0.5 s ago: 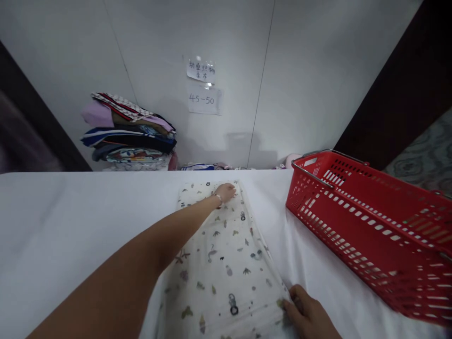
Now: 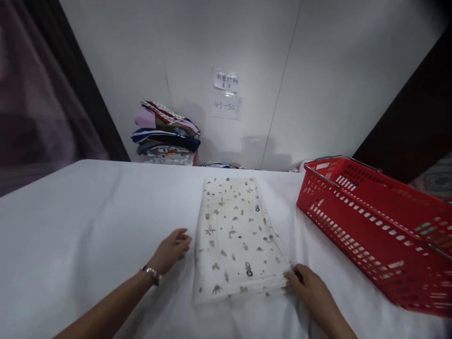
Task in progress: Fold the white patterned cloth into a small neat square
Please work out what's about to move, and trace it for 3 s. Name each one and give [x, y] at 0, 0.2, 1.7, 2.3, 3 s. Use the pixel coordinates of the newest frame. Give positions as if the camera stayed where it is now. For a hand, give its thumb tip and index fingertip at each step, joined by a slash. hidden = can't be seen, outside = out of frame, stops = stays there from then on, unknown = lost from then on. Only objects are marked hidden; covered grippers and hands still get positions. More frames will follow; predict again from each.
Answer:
white patterned cloth: [237, 235] [236, 235] [209, 256] [211, 261] [210, 264]
left hand: [193, 235]/[189, 229] [203, 255]/[197, 249] [142, 321]/[149, 291] [145, 319]/[153, 291] [139, 338]/[169, 311]
right hand: [288, 273]/[292, 281] [290, 272]/[293, 283] outside/[220, 326] outside/[222, 326] outside/[218, 334]

